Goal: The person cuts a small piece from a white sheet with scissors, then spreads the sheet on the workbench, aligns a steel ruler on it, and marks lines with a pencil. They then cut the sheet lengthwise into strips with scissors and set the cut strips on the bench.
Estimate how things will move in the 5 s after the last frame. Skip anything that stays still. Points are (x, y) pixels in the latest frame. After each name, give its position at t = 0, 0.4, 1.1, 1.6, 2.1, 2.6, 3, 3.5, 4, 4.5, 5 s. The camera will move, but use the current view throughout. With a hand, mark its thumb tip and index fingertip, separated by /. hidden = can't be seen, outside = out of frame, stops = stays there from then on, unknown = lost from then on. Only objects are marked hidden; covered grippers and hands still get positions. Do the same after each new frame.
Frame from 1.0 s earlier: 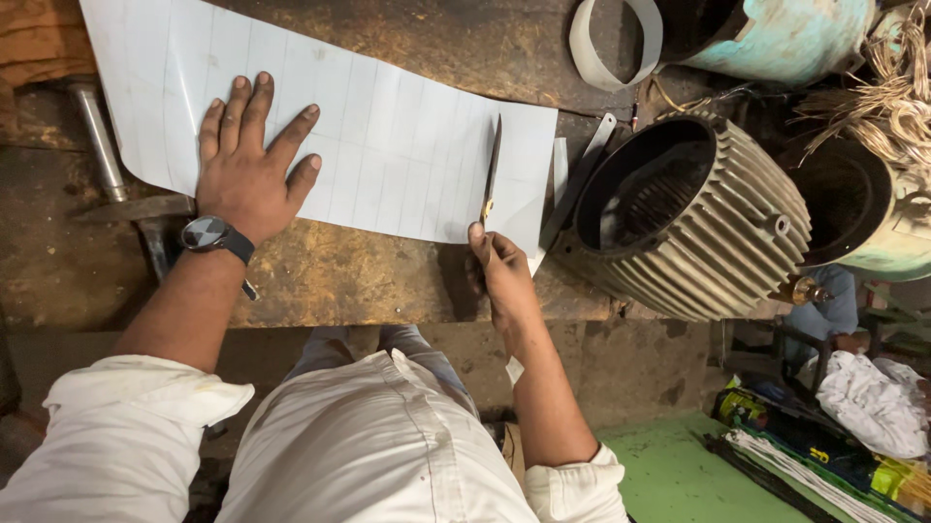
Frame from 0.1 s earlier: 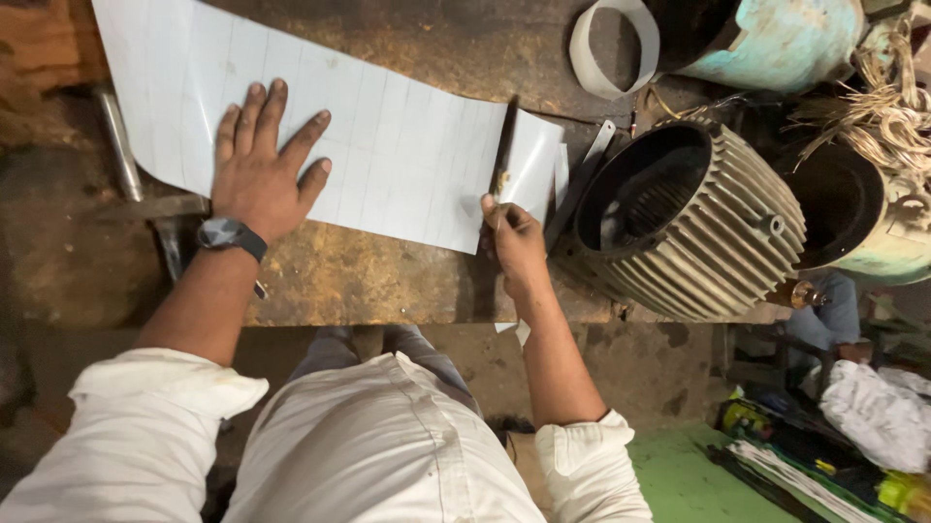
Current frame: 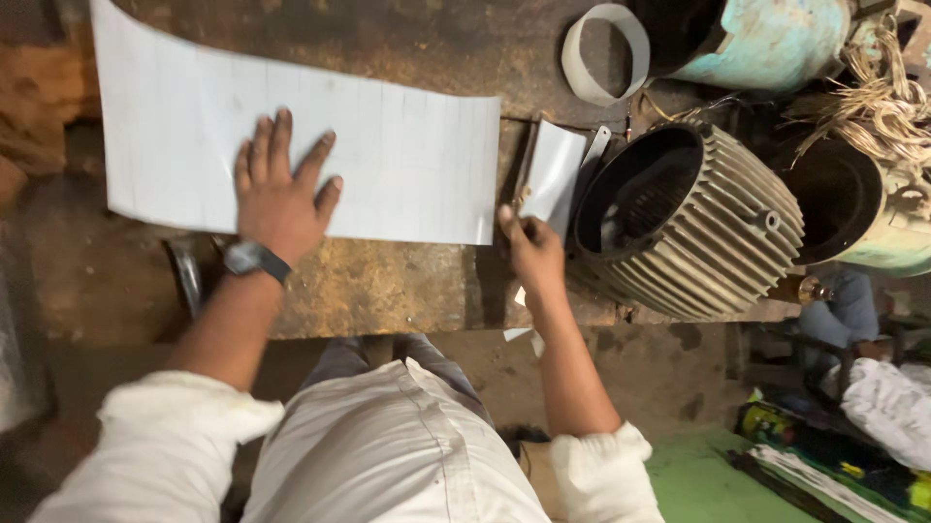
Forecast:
scissors with brass handles: (521, 192) (509, 313) (439, 320) (470, 345) (446, 320) (435, 317) (432, 320) (431, 322) (432, 323) (432, 322) (433, 306)
large white lined sheet: (298, 150) (329, 151) (364, 173) (371, 174) stops
right hand: (499, 205)/(501, 231) (492, 349)/(500, 362) (437, 356)/(439, 374) (471, 383)/(474, 381) (437, 356)/(461, 363) (429, 352)/(432, 371) (422, 357)/(432, 377) (418, 357)/(427, 373) (425, 357)/(430, 374) (420, 359)/(431, 375) (431, 341)/(430, 360)

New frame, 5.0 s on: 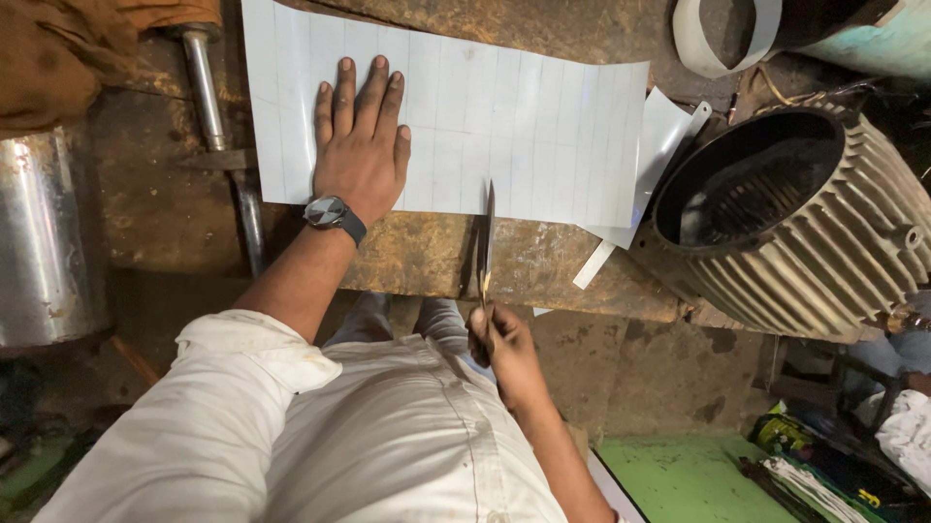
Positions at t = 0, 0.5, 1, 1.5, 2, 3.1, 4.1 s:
scissors with brass handles: (484, 276) (487, 254) (490, 224) (493, 192) (496, 161) (503, 131) (522, 331)
large white lined sheet: (444, 126) (442, 125) (442, 124) (440, 122) (441, 123) (378, 115) (464, 111)
left hand: (402, 131)/(393, 76) (403, 131)/(395, 75) (405, 129)/(396, 75) (409, 131)/(405, 79) (410, 129)/(406, 77) (411, 130)/(406, 76) (426, 158)/(414, 110)
right hand: (477, 313)/(473, 332) (476, 291)/(480, 313) (481, 259)/(483, 284) (483, 226)/(478, 247) (489, 192)/(481, 218) (484, 146)/(486, 181) (521, 366)/(524, 380)

